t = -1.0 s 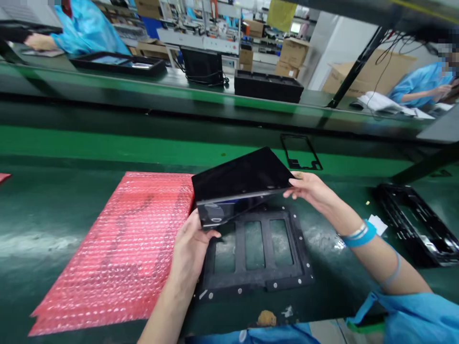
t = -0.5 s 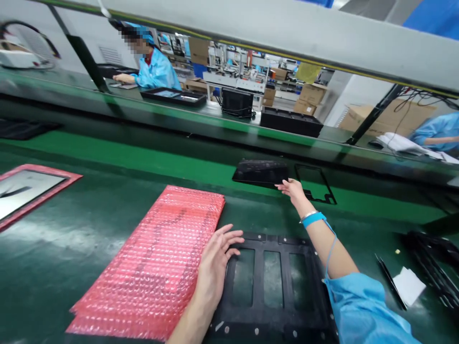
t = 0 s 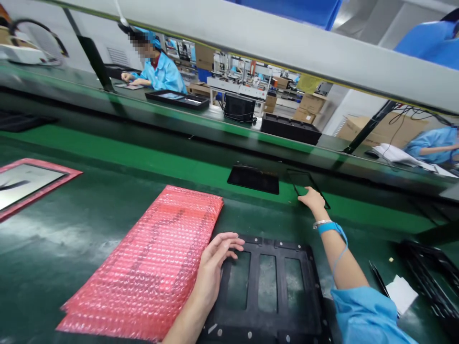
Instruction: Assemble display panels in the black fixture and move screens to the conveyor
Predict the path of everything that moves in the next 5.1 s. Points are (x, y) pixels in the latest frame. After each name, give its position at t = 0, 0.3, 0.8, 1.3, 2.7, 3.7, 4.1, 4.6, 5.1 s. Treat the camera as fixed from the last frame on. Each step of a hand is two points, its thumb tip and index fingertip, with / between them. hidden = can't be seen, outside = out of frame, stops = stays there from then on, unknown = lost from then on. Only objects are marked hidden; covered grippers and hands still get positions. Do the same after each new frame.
black glossy display panel: hidden hidden (194, 226) (194, 226) (320, 235) (294, 284) (295, 282) (294, 280) (282, 279)
thin black plastic frame: (308, 188) (301, 194) (276, 285) (271, 290) (267, 292) hidden hidden hidden hidden
pink bubble wrap sheet: (149, 260) (149, 260) (140, 272) outside stops
left hand: (236, 239)/(238, 238) (216, 240)/(216, 231) (135, 273)/(131, 278) outside/(63, 330) (241, 277)/(239, 234) (237, 292)/(237, 254) (236, 290)/(243, 264) (240, 295)/(244, 267) (248, 295)/(254, 270)
right hand: (298, 193)/(303, 190) (314, 225)/(309, 207) (323, 322)/(303, 312) (311, 325)/(296, 306) (350, 277)/(346, 261) (308, 271)/(313, 264) (308, 272)/(313, 265) (306, 270)/(313, 263) (316, 253)/(330, 272)

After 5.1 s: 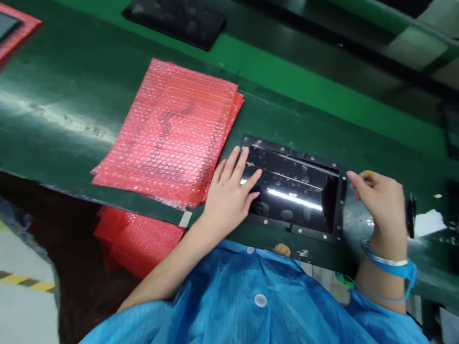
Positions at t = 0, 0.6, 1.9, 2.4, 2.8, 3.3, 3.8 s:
black glossy display panel: (293, 188) (270, 185) (272, 190) (266, 159) (281, 147) (288, 127) (286, 67)
left hand: (259, 194)/(268, 175) (321, 239)/(328, 223) (265, 136)/(264, 146) unknown
right hand: (346, 171)/(351, 190) (331, 161)/(339, 178) (359, 163)/(350, 184) (342, 187)/(334, 185) (360, 168)/(349, 177) (368, 159)/(352, 168) (337, 165)/(333, 151)

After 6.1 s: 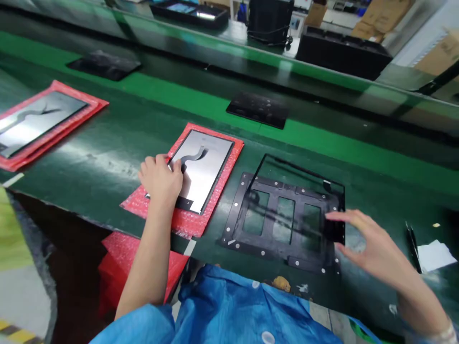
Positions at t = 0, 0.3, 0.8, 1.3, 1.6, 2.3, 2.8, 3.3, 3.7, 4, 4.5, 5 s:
black glossy display panel: (195, 170) (198, 171) (200, 173) (195, 167) (225, 188) (324, 193) (300, 220) (295, 225) (297, 224) (298, 224) (297, 222) (283, 218)
thin black plastic frame: (294, 203) (286, 224) (286, 224) (284, 223) (295, 226) (295, 226) hidden hidden hidden hidden hidden hidden
left hand: (178, 161)/(172, 158) (174, 160)/(170, 158) (182, 158)/(174, 161) (171, 152)/(163, 162) (210, 180)/(203, 163) (239, 192)/(244, 179) (246, 202)/(248, 185) (249, 224)/(247, 191) (249, 223)/(249, 194) (248, 221)/(254, 202) (253, 225)/(255, 204) (302, 261)/(309, 234)
right hand: (338, 238)/(328, 219) (331, 264)/(314, 249) (320, 261)/(310, 241) (318, 249)/(308, 242) (274, 243)/(263, 225) (365, 220)/(363, 212) (338, 218)/(345, 213) (326, 219)/(334, 216) (326, 218)/(333, 215) (326, 219)/(333, 214) (327, 215)/(333, 212) (337, 195)/(349, 207)

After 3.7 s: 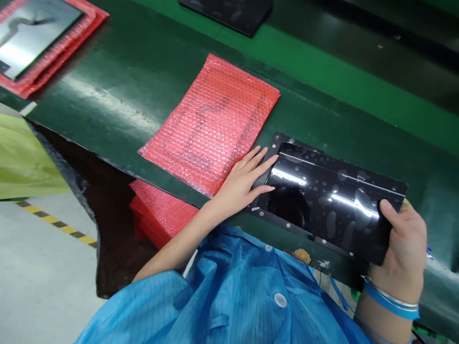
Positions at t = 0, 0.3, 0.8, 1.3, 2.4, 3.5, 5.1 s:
black glossy display panel: (334, 201) (334, 201) (335, 199) (302, 189) (284, 184) (272, 157) (288, 66)
left hand: (276, 190)/(278, 157) (273, 187)/(282, 167) (279, 193)/(283, 170) (328, 237)/(343, 213) (350, 156)/(350, 146) unknown
right hand: (376, 200)/(382, 198) (373, 201)/(380, 196) (376, 196)/(378, 194) (392, 175)/(398, 190) (439, 179)/(399, 201) (419, 193)/(383, 192) (398, 189)/(376, 176)

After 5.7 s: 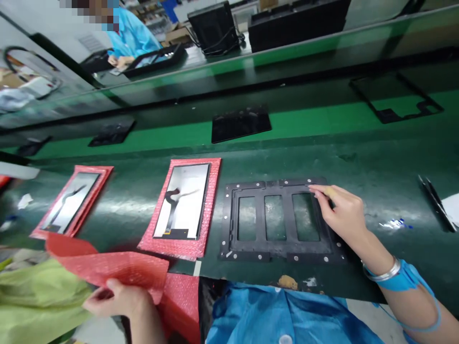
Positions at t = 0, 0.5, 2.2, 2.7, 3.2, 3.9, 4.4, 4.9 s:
black glossy display panel: (184, 201) (184, 201) (184, 201) (184, 201) (184, 201) (176, 205) (167, 211) (298, 194)
thin black plastic frame: (395, 97) (395, 97) (395, 97) (309, 111) (290, 126) (275, 222) (250, 235) (250, 235)
pink bubble wrap sheet: (115, 269) (175, 299) hidden (173, 288) stops
left hand: (118, 271)/(107, 289) (133, 259)/(126, 261) (177, 198)/(176, 193) (174, 199)/(168, 196) (175, 200)/(166, 198) unknown

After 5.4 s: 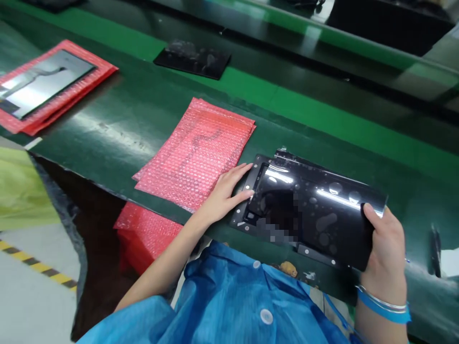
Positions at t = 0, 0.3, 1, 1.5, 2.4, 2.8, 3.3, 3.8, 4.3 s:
black glossy display panel: (316, 208) (308, 212) (308, 210) (308, 209) (290, 203) (291, 203) (303, 203) (308, 202) (302, 173)
left hand: (254, 192)/(253, 167) (261, 202)/(260, 171) (259, 203)/(265, 184) (261, 205)/(266, 184) (333, 278)/(343, 251) (330, 254)/(339, 239) (320, 181)/(319, 174) (275, 153)/(264, 165) (252, 132)/(247, 150)
right hand: (359, 204)/(362, 200) (343, 206)/(349, 200) (340, 203)/(347, 200) (337, 203)/(345, 200) (343, 189)/(360, 205) (344, 184)/(358, 202) (365, 182)/(352, 196) (370, 188)/(355, 204) (348, 199)/(339, 200)

